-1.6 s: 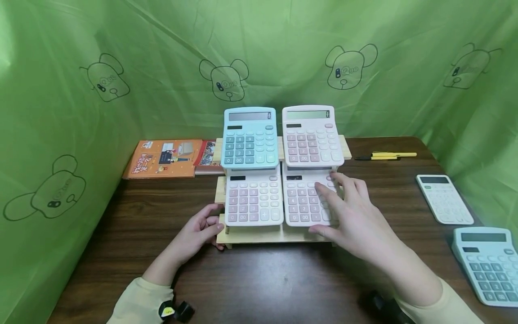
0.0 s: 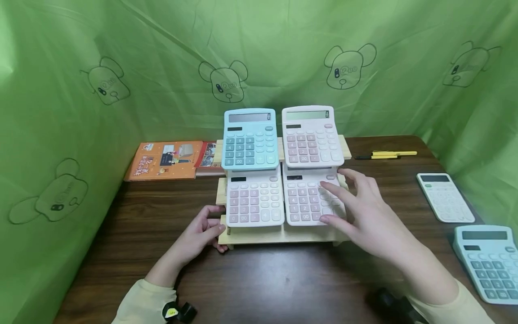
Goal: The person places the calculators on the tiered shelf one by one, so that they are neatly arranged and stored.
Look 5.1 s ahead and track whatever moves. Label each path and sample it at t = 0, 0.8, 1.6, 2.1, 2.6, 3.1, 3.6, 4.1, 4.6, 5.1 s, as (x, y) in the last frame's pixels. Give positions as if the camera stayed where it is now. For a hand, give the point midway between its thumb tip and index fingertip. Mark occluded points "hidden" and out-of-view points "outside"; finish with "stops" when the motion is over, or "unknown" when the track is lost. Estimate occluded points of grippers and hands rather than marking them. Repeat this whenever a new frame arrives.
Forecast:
light blue calculator: (491, 263) (491, 263) (500, 268) (494, 271) (447, 267) (373, 265) (340, 259) (323, 259) (308, 258) (302, 261)
left hand: (221, 219) (223, 228) stops
right hand: (323, 203) (462, 219) (493, 237) (479, 243) (436, 241) (362, 243) (333, 242) (320, 245) (314, 238) (304, 244)

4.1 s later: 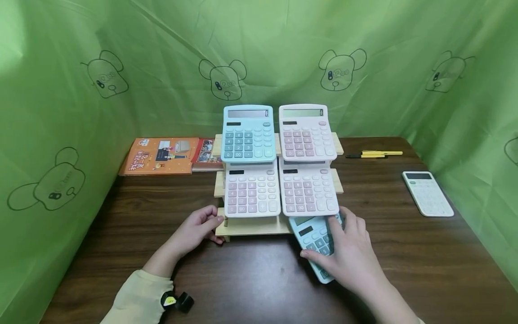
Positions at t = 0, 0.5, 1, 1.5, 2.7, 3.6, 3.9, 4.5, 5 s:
light blue calculator: (319, 241) (305, 242) (301, 243) (298, 245) (287, 236) (270, 230) (264, 231) (261, 230) (258, 225)
right hand: (314, 235) (309, 229) (300, 234) (300, 241) (296, 235) (280, 244) (274, 242) (273, 243) (269, 239)

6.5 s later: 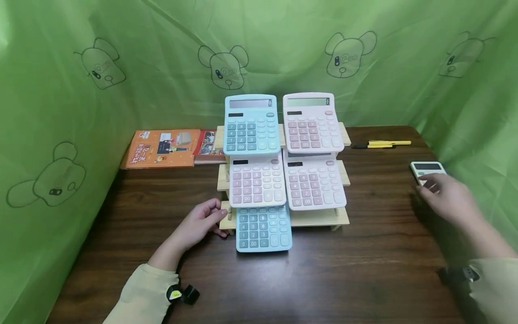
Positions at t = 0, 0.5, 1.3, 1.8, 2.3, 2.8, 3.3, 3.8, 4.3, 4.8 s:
small white calculator: (433, 180) (432, 185) (425, 190) (388, 210) (354, 225) (335, 229) (319, 225) stops
right hand: (424, 183) (439, 188) (441, 191) (408, 208) (371, 223) (353, 230) (335, 230) (332, 230) (327, 240) (325, 239)

